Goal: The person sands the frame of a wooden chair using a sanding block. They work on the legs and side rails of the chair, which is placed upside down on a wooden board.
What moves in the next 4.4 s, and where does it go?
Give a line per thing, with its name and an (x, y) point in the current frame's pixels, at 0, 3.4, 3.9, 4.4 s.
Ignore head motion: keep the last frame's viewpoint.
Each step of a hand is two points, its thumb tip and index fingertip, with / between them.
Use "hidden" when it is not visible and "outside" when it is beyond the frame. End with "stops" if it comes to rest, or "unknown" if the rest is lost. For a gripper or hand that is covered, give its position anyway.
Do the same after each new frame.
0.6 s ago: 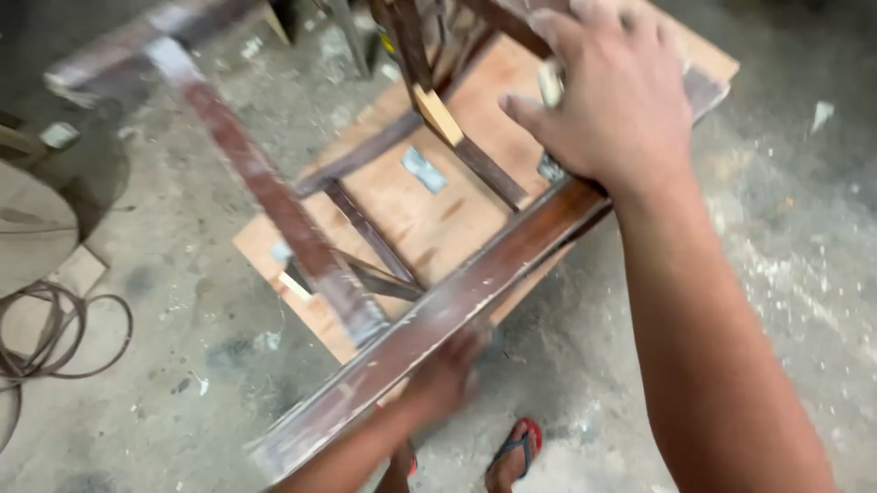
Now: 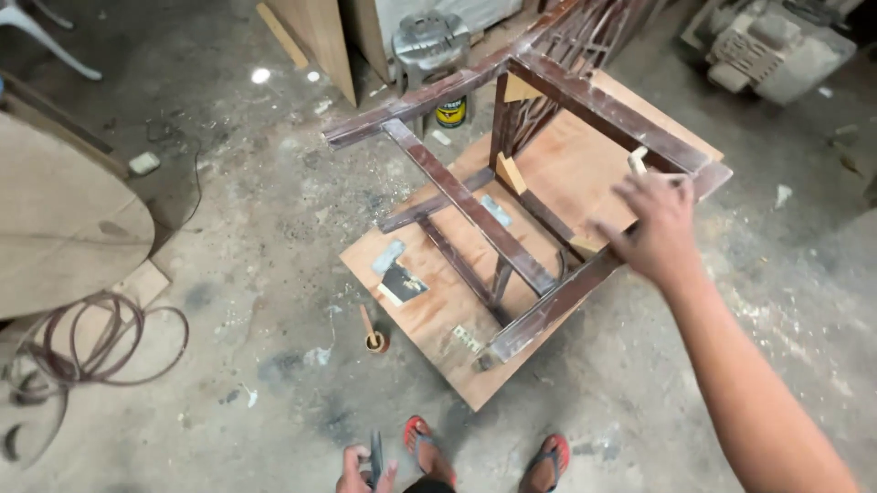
grey sanding block: (375, 459) (325, 26) (438, 7) (512, 26)
left hand: (394, 467)/(369, 465) (324, 4)/(347, 21) outside/(447, 6) (478, 38)/(520, 28)
right hand: (590, 227)/(610, 196) (385, 42)/(416, 49) (481, 141)/(502, 157) (481, 150)/(501, 173)

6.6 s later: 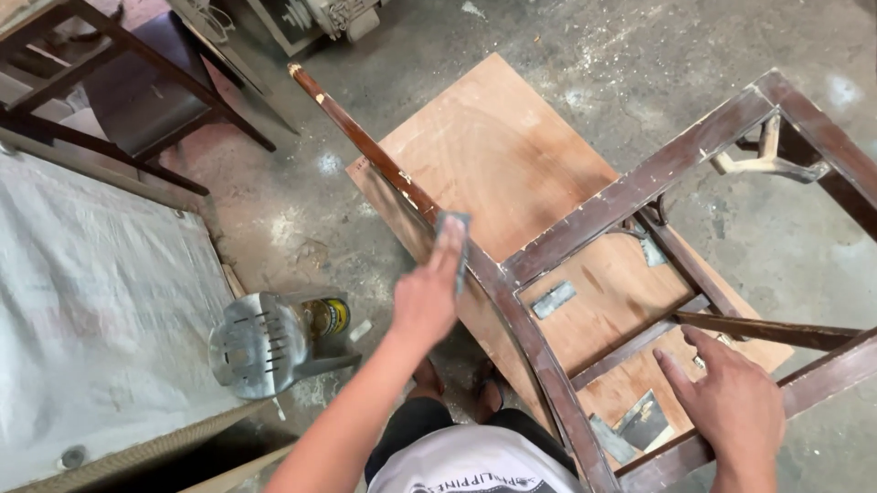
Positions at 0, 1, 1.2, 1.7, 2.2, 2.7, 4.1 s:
grey sanding block: (454, 244) (450, 243) (477, 267) (459, 255) (451, 243) (469, 247) (443, 240)
left hand: (458, 294)/(470, 242) (426, 284)/(456, 229) (437, 294)/(467, 241) (429, 299)/(461, 244) (428, 298)/(465, 242) (450, 285)/(480, 234) (431, 284)/(458, 234)

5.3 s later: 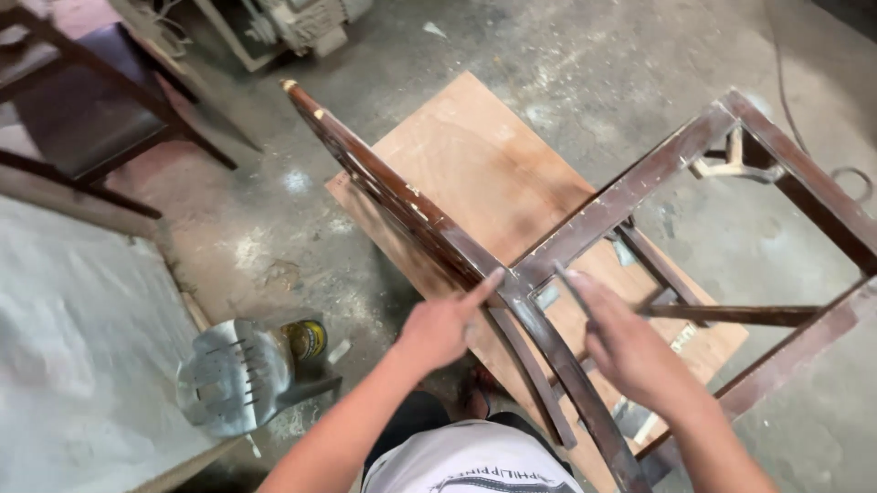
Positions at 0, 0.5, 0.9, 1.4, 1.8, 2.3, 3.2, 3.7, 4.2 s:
grey sanding block: (569, 283) (513, 282) (489, 270) (485, 255) (504, 268) (511, 272) (470, 251) (484, 266) (525, 386)
left hand: (461, 314)/(499, 267) (417, 237)/(431, 187) (426, 235)/(432, 202) (425, 233)/(432, 200) (422, 234)/(429, 201) (422, 235)/(430, 200) (419, 234)/(430, 202) (418, 235)/(431, 202) (450, 308)/(487, 237)
right hand: (583, 338)/(561, 284) (480, 336)/(483, 277) (467, 318)/(476, 260) (470, 305)/(473, 253) (492, 318)/(483, 261) (495, 321)/(485, 262) (482, 309)/(470, 250) (486, 326)/(486, 269) (526, 395)/(536, 379)

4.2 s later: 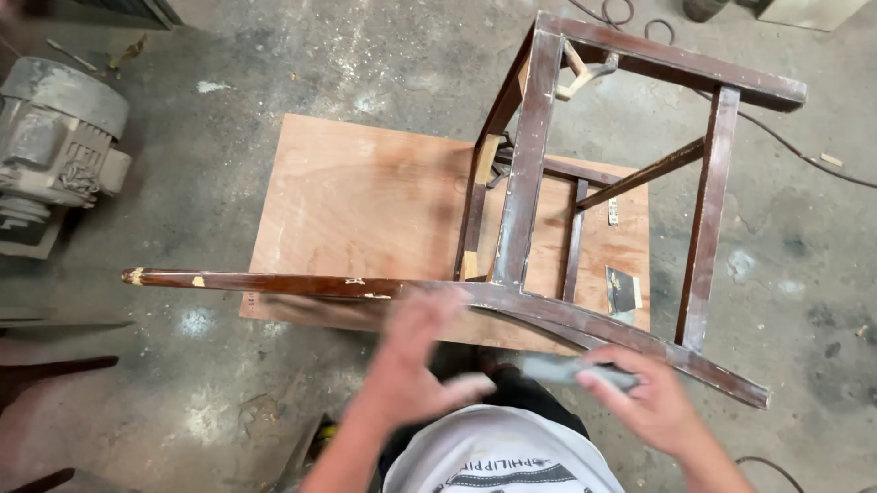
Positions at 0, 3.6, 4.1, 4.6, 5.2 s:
grey sanding block: (573, 371) (330, 289) (347, 291) (384, 302) (360, 298)
left hand: (479, 373)/(461, 290) (349, 343)/(338, 274) (369, 333)/(334, 270) (383, 348)/(367, 280) (384, 325)/(340, 282)
right hand: (581, 379)/(575, 357) (650, 211)/(665, 190) (650, 212)/(665, 193) (653, 220)/(667, 198) (650, 214)/(666, 192)

